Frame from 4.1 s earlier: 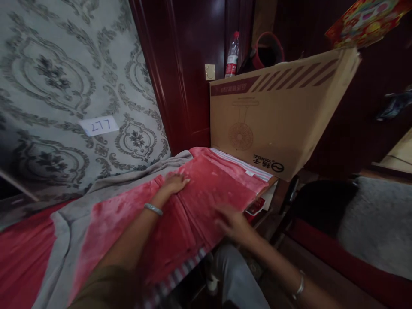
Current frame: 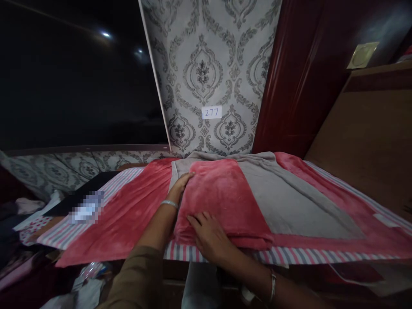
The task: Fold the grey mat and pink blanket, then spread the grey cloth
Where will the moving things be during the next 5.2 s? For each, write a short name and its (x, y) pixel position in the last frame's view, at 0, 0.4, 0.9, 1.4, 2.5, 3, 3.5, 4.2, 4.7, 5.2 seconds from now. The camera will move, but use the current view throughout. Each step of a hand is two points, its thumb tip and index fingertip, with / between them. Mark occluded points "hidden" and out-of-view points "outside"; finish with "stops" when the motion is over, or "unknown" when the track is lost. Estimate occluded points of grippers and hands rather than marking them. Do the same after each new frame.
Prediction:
pink fleece blanket: (220, 202) (217, 201) (219, 200) (219, 200) (219, 200) (219, 200) (219, 200) (219, 200) (219, 202) (262, 212)
left hand: (198, 175)/(196, 174) (198, 172)/(192, 167) (209, 185)/(205, 176) (210, 185)/(206, 176) (235, 176)/(235, 169) (222, 170)/(218, 165) (219, 171)/(216, 166) (198, 186)/(192, 176) (195, 188)/(193, 187) (221, 199)/(221, 195)
right hand: (196, 237)/(187, 220) (199, 227)/(192, 214) (213, 235)/(207, 213) (243, 219)/(233, 213) (219, 227)/(212, 205) (219, 228)/(211, 206) (221, 222)/(213, 204) (237, 215)/(234, 201) (262, 221)/(255, 209) (325, 199)/(321, 199)

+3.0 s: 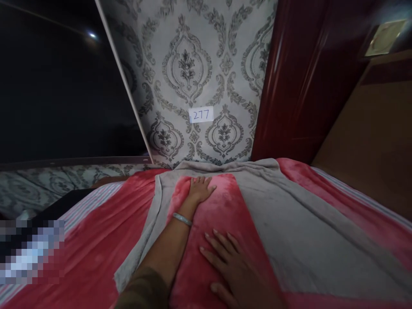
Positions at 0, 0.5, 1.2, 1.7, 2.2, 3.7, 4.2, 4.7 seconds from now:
pink fleece blanket: (216, 230) (216, 230) (216, 230) (212, 241) (277, 273) (255, 234) (232, 247) (236, 247)
left hand: (216, 186)/(211, 178) (212, 188)/(209, 180) (184, 212)/(178, 197) (179, 219)/(178, 215) (211, 251)/(212, 236) (159, 223)/(154, 196) (175, 251)/(173, 228) (170, 245)/(165, 222)
right hand: (211, 289)/(199, 250) (213, 284)/(203, 248) (237, 261)/(232, 235) (277, 285)/(262, 251) (381, 256)/(370, 252) (330, 202)/(323, 185) (294, 226)/(278, 214) (307, 247)/(291, 218)

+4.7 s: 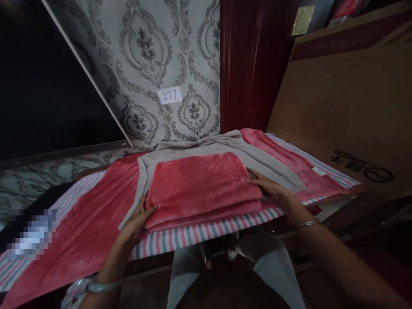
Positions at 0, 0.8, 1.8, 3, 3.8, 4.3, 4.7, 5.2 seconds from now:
pink fleece blanket: (202, 189) (196, 189) (196, 189) (196, 189) (196, 189) (192, 192) stops
left hand: (157, 201)/(150, 190) (177, 222)/(186, 202) (185, 201)/(183, 185) (181, 199)/(180, 185) (216, 173)/(204, 157) (216, 174)/(203, 157) (218, 173)/(210, 159) (216, 173)/(217, 162)
right hand: (245, 180)/(242, 168) (249, 208)/(239, 199) (207, 204)/(199, 194) (221, 175)/(222, 164) (225, 166)/(223, 157) (216, 160)/(214, 162) (237, 158)/(235, 157) (232, 172)/(228, 164)

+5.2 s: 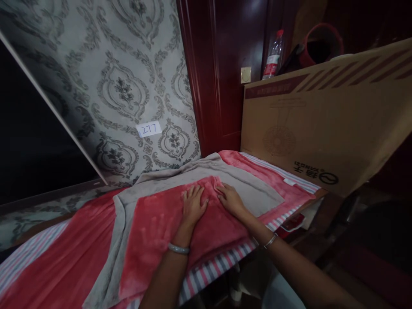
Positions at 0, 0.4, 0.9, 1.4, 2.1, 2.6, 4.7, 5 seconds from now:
right hand: (219, 196)/(215, 188) (212, 177)/(217, 184) (212, 180)/(215, 179) (212, 176)/(216, 176) (211, 173)/(213, 173) (209, 174)/(212, 176) (216, 179)/(218, 176) (208, 212)/(206, 196)

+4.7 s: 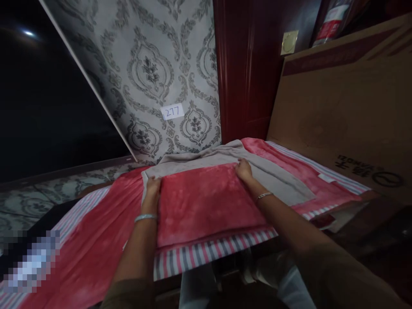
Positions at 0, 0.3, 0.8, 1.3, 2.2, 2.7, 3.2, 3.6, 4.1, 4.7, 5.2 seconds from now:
right hand: (236, 166)/(238, 163) (226, 196)/(224, 181) (232, 204)/(231, 190) (232, 220)/(231, 201) (233, 236)/(223, 214) (264, 202)/(267, 183) (255, 202)/(256, 189) (256, 200)/(256, 191) (254, 198)/(252, 188) (242, 183)/(242, 167) (236, 178)/(235, 167)

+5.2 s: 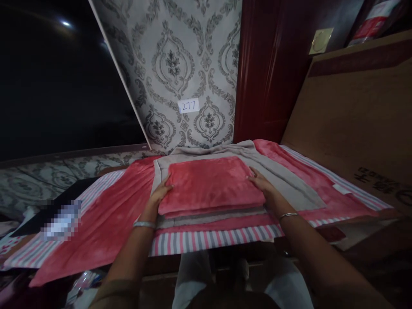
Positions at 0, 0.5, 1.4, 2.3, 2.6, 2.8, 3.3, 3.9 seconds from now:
left hand: (174, 180)/(170, 169) (175, 192)/(170, 181) (204, 199)/(196, 182) (188, 212)/(181, 197) (174, 203)/(174, 195) (189, 173)/(183, 163) (199, 179)/(192, 169) (186, 192)/(179, 183)
right hand: (243, 174)/(243, 163) (248, 184)/(245, 176) (221, 194)/(223, 179) (237, 206)/(238, 190) (246, 192)/(243, 187) (227, 169)/(228, 158) (227, 176)/(231, 166) (237, 184)/(240, 175)

